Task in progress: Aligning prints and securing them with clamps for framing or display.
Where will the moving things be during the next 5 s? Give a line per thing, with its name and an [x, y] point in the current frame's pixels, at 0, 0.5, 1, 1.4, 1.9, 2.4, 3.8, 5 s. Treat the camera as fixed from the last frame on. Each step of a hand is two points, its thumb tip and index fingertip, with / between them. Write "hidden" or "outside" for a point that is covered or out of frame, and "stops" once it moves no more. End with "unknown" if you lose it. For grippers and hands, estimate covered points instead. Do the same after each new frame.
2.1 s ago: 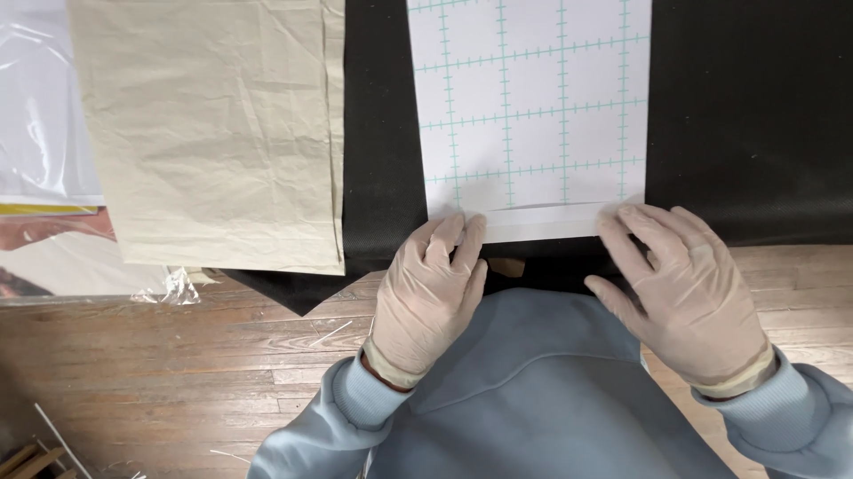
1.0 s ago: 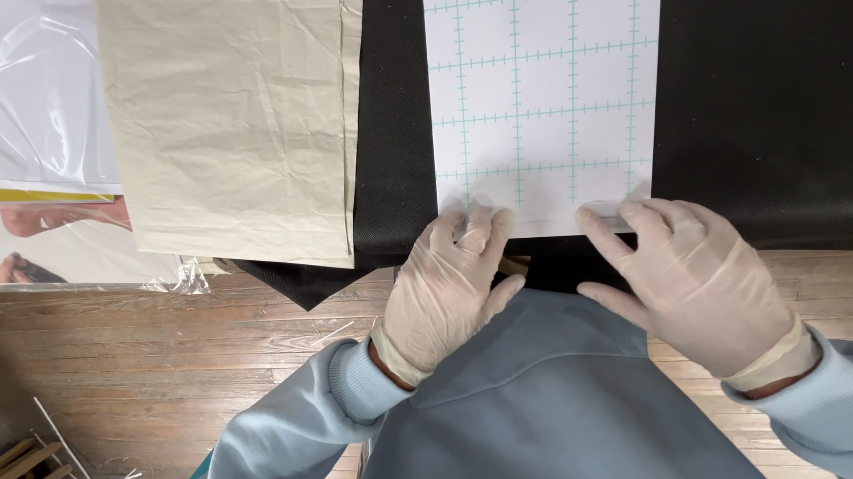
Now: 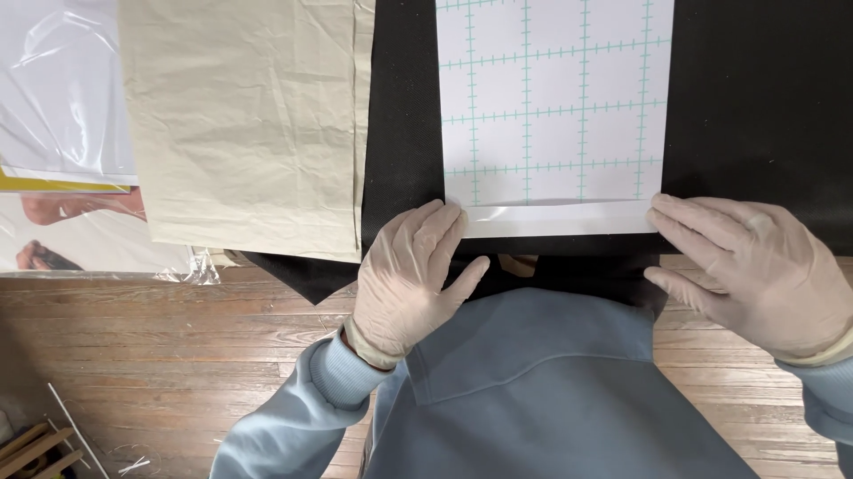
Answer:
white board with green grid backing: [554, 85] [554, 85] [554, 85] [554, 85] [548, 77] [530, 25] [320, 96] [320, 96]
white paper sheet: [61, 87] [61, 87] [61, 87] [61, 87] [61, 87] [61, 87] [61, 87] [166, 84]
left hand: [483, 256]/[456, 213] [464, 243]/[435, 224] [434, 229]/[420, 217] [544, 333]/[549, 298] [550, 269]/[534, 223] outside [52, 91]/outside [163, 228]/[111, 206]
right hand: [655, 281]/[662, 217] [670, 270]/[677, 202] [745, 197]/[745, 181] [685, 2]/outside outside [793, 107]/[736, 71] outside outside

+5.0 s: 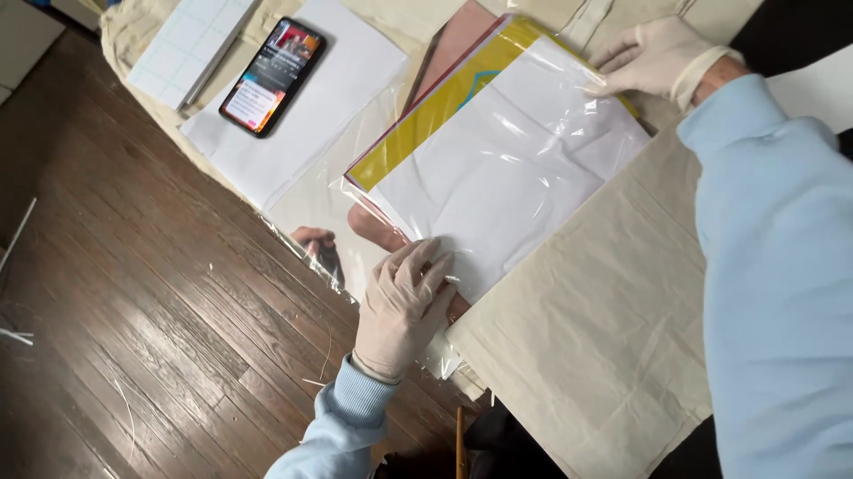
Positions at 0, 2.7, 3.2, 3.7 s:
yellow print with blue figure: [446, 106] [446, 106] [446, 106] [495, 141]
right hand: [595, 91]/[599, 65] [750, 61]/[746, 58] [614, 32]/[601, 37] [580, 70]/[584, 48]

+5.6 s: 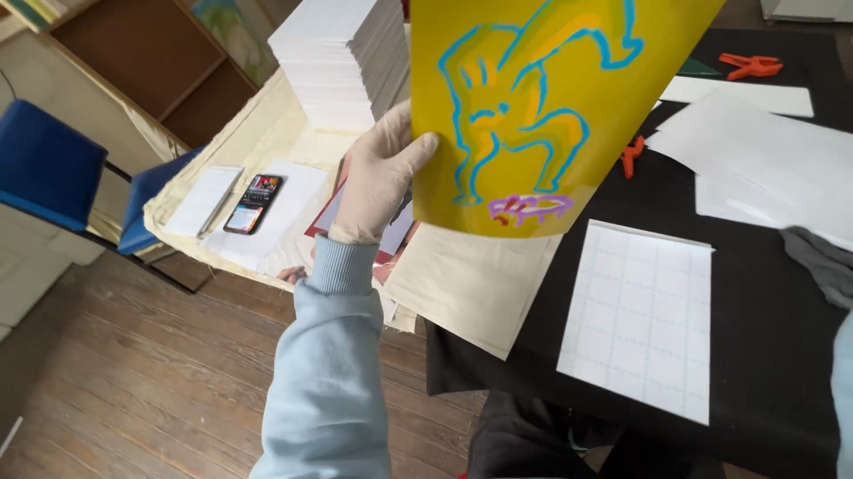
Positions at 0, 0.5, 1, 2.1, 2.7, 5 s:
yellow print with blue figure: [533, 93] [609, 239] [700, 350] [664, 367] [648, 381] [676, 367]
left hand: [438, 141]/[433, 94] [523, 242]/[523, 207] [631, 326]/[632, 296] [616, 345]/[600, 300] [596, 188]/[573, 146] [614, 451]/[644, 426]

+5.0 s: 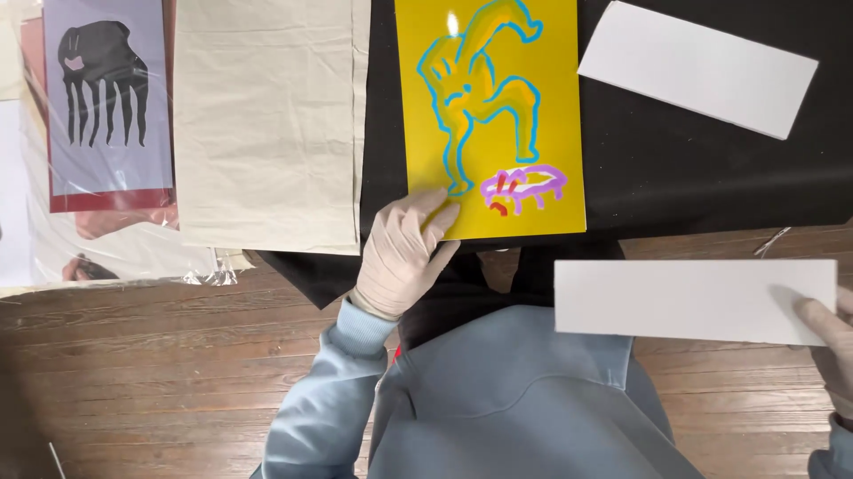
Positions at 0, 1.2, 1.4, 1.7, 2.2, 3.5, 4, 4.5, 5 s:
long white card strip: hidden [616, 179] [611, 184] [611, 184] [613, 190] [616, 189] [605, 185] [601, 178] [603, 165]
wide white card strip: [697, 69] [697, 69] [697, 69] [683, 53] [660, 59] stops
left hand: [452, 240]/[452, 201] [449, 230]/[470, 210] [446, 234]/[469, 213] [447, 239]/[468, 216] [453, 247]/[471, 219] [446, 254]/[387, 170] [447, 253]/[388, 157] [442, 248]/[398, 179] [442, 237]/[399, 182]

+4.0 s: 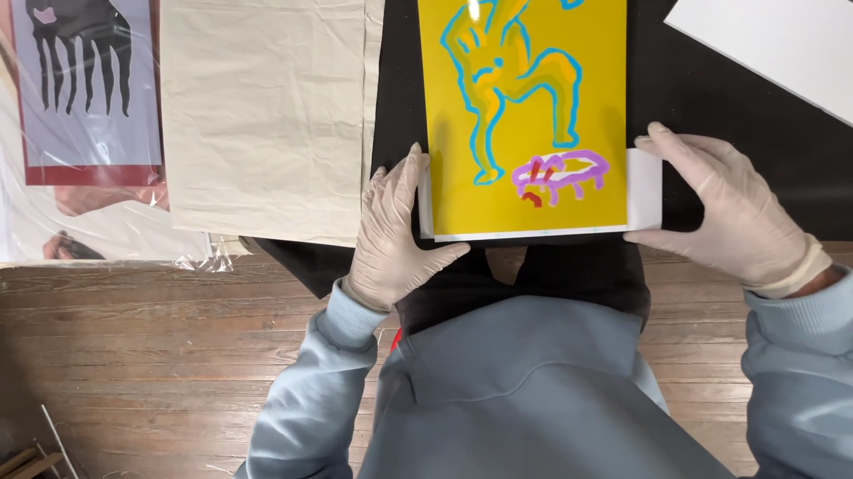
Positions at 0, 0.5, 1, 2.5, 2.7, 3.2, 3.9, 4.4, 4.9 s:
yellow print with blue figure: [525, 80] [525, 80] [525, 80] [524, 107] [524, 107] [523, 111] [535, 105] [528, 111] [520, 119]
long white card strip: [644, 190] [641, 182] [645, 169] [645, 162] stops
left hand: [466, 250]/[412, 146] [462, 246]/[423, 172] [463, 234]/[423, 175] [461, 231]/[448, 176] [460, 232]/[449, 182] stops
right hand: [638, 235]/[655, 126] [619, 248]/[639, 203] [613, 225]/[632, 212] [614, 224]/[617, 206] stops

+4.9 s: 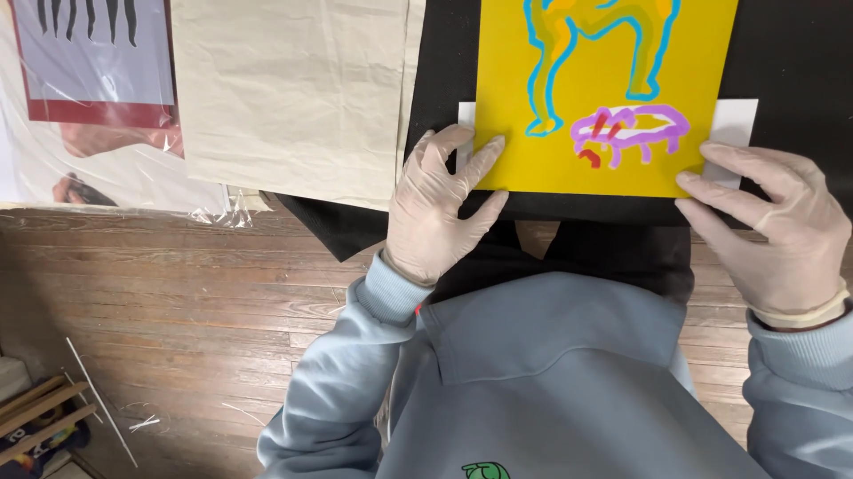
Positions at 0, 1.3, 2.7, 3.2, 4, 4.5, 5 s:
yellow print with blue figure: [602, 64] [604, 62] [601, 87] stops
left hand: [503, 195]/[498, 138] [508, 192]/[506, 138] [505, 196]/[500, 143] [489, 197]/[505, 146] [552, 172]/[529, 122] [579, 159]/[622, 137] [612, 159]/[629, 126]
right hand: [681, 200]/[689, 181] [690, 194]/[702, 169] [688, 196]/[702, 180] [688, 198]/[703, 179] [689, 205]/[700, 181] [693, 206]/[704, 185] [716, 204]/[704, 183]

